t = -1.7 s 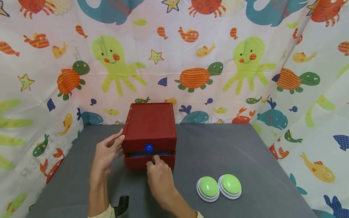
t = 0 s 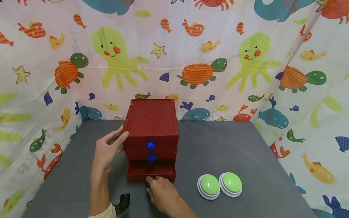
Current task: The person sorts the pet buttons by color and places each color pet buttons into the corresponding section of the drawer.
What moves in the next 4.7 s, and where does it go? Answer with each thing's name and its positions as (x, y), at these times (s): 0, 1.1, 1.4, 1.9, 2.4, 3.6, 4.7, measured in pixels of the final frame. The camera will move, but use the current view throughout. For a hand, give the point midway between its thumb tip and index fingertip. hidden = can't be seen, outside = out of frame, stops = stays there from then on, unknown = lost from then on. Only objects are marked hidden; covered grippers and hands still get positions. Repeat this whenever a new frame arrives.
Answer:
red bottom drawer with blue knob: (151, 173) (150, 180) stops
green pet button with white base: (208, 186) (208, 186) (209, 184) (208, 185) (180, 174) (138, 178) (140, 179)
right hand: (149, 185) (189, 175) (201, 180) (201, 181) (175, 170) (133, 179) (193, 162)

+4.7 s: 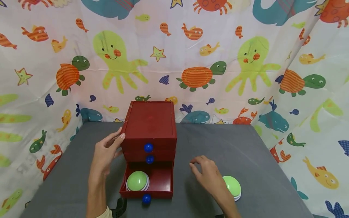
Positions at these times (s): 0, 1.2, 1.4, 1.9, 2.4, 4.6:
green pet button with white base: (230, 188) (228, 186) (228, 186) (212, 175) (175, 173) (161, 177)
right hand: (191, 164) (222, 182) (221, 182) (207, 173) (172, 170) (145, 203)

